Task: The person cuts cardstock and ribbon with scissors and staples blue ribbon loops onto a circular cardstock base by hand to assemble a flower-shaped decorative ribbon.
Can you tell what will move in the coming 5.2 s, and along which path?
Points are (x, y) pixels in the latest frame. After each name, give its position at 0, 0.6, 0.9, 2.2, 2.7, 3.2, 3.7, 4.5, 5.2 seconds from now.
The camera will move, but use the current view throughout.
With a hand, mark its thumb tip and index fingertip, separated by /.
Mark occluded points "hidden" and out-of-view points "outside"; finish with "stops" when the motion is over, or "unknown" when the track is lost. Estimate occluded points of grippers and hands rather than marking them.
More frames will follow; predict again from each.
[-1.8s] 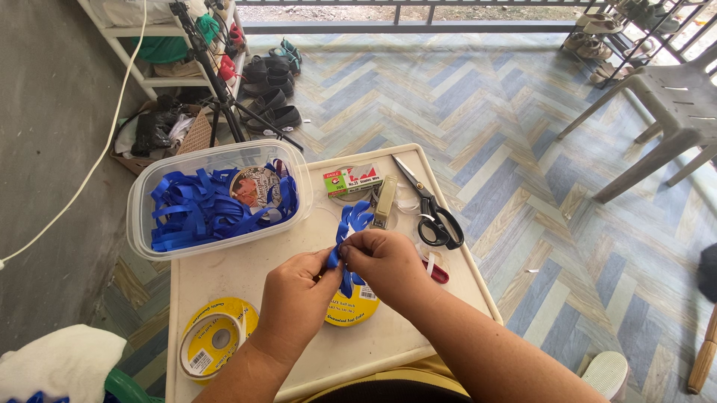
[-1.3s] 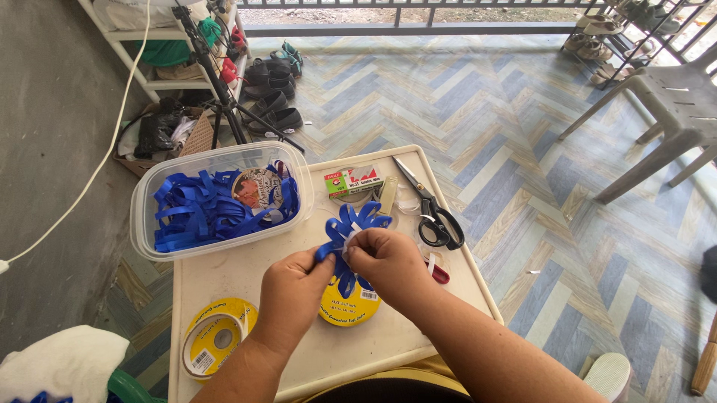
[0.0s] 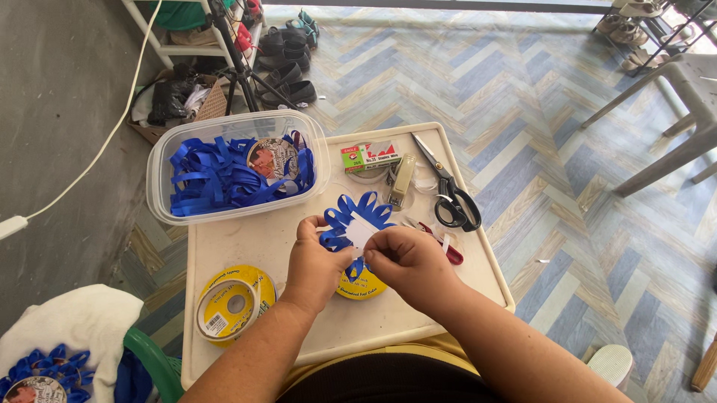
blue ribbon flower with white cardstock center: (358, 232) (346, 218) (350, 221) (356, 226) (368, 233) (373, 249) (363, 251) (367, 258) (367, 256)
left hand: (354, 248)/(329, 220) (343, 236)/(317, 209) (346, 239)/(318, 210) (355, 245)/(335, 218) (365, 254)/(336, 213) (360, 251)/(352, 223) (358, 252)/(359, 244) (362, 249)/(367, 246) (363, 252)/(366, 245)
right hand: (368, 257)/(367, 257) (374, 245)/(367, 243) (369, 250)/(367, 240) (382, 229)/(377, 232) (380, 238)/(383, 216) (379, 252)/(385, 215) (382, 240)/(387, 229) (369, 246)/(369, 242) (366, 245)/(365, 245)

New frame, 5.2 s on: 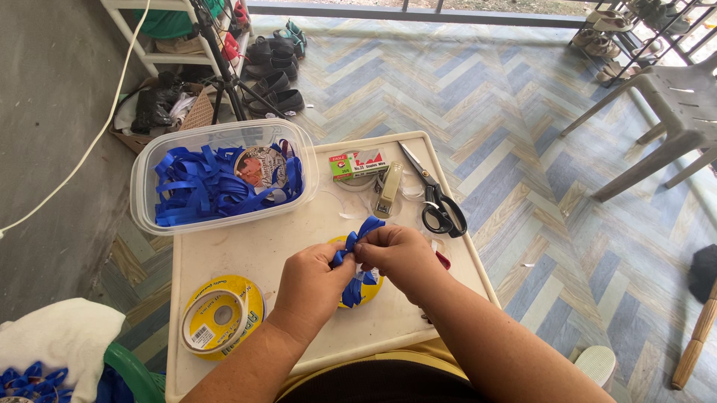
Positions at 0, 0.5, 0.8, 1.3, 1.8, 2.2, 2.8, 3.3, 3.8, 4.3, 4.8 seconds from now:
blue ribbon flower with white cardstock center: (356, 261) (357, 262) (357, 263) (352, 242) (380, 279) (359, 256) (360, 252) (365, 256) (368, 263) (363, 265) (360, 266)
left hand: (352, 257)/(355, 249) (352, 257)/(353, 248) (353, 258)/(352, 247) (329, 240)/(334, 235) (348, 266)/(346, 230) (342, 254)/(348, 256) (350, 256)/(355, 256) (358, 262)/(361, 265) (351, 259)/(355, 261) (361, 266)/(361, 269) (357, 270)/(359, 269)
right hand: (356, 250)/(355, 250) (357, 250)/(355, 248) (358, 251)/(355, 248) (397, 229)/(410, 202) (393, 272)/(377, 212) (371, 245)/(373, 209) (357, 252)/(357, 251) (365, 247)/(373, 248) (372, 246)/(370, 237) (365, 257)/(363, 248) (364, 252)/(363, 237)

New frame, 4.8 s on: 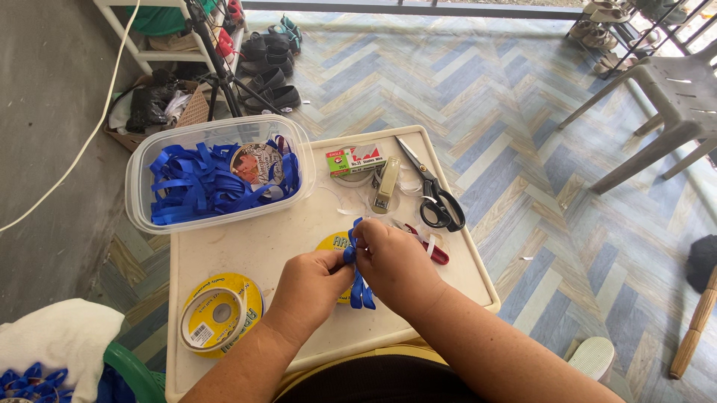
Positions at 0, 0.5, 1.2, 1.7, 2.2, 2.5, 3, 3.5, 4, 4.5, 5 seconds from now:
blue ribbon flower with white cardstock center: (357, 263) (352, 261) (356, 249) stops
left hand: (354, 268)/(356, 266) (356, 264)/(357, 264) (339, 255)/(347, 248) (339, 253)/(343, 247) (347, 260)/(345, 257) stops
right hand: (360, 249)/(360, 234) (362, 253)/(354, 219) (367, 243)/(367, 208) (358, 249)/(358, 240) (353, 254)/(354, 247) stops

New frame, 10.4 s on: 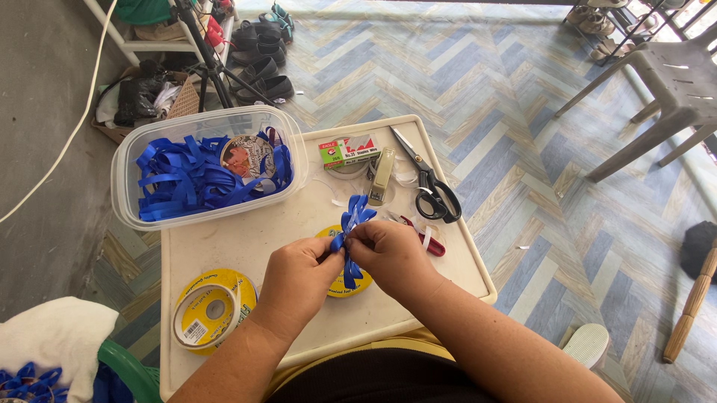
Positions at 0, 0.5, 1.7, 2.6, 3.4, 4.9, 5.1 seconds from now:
blue ribbon flower with white cardstock center: (352, 240) (352, 239) (353, 240) (353, 238) (351, 233) (337, 217) (324, 215)
left hand: (343, 252)/(343, 248) (341, 251)/(344, 250) (343, 251)/(342, 248) (344, 251)/(344, 248) (342, 250)/(339, 245) (310, 231)/(318, 230) (297, 232)/(300, 230)
right hand: (349, 245)/(348, 240) (350, 247)/(349, 241) (350, 248)/(350, 240) (349, 245)/(349, 239) (348, 245)/(348, 240) (370, 245)/(369, 246) (399, 238)/(395, 236)

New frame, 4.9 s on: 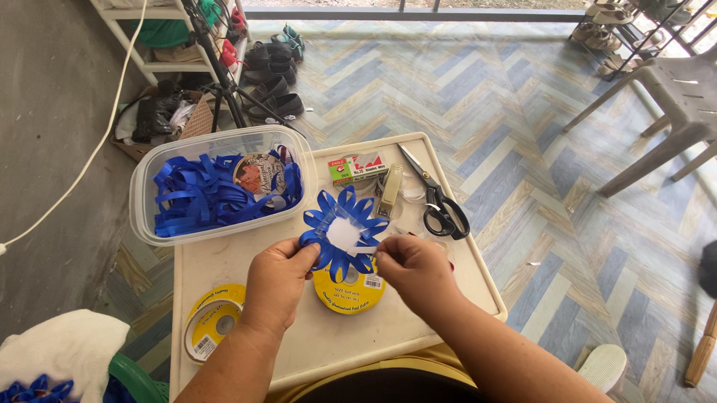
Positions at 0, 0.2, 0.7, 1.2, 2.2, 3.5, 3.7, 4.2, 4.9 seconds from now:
blue ribbon flower with white cardstock center: (343, 233) (330, 231) (347, 271) (339, 275) stops
short strip of translucent tape: hidden hidden hidden hidden hidden (310, 210) (306, 231) (347, 261) (341, 264)
left hand: (316, 246)/(324, 245) (304, 247)/(307, 245) (318, 270)/(322, 258) (285, 250)/(283, 240) (298, 233)/(292, 228) (286, 211)/(280, 207) (284, 231)/(277, 227) (320, 266)/(318, 264) (320, 265)/(319, 265)
right hand: (376, 260)/(375, 261) (404, 253)/(401, 251) (418, 265)/(419, 263) (429, 265)/(439, 257) (436, 216)/(447, 183) (450, 238)/(446, 218) (442, 221)/(442, 208) (375, 244)/(377, 244) (356, 269)/(364, 267)

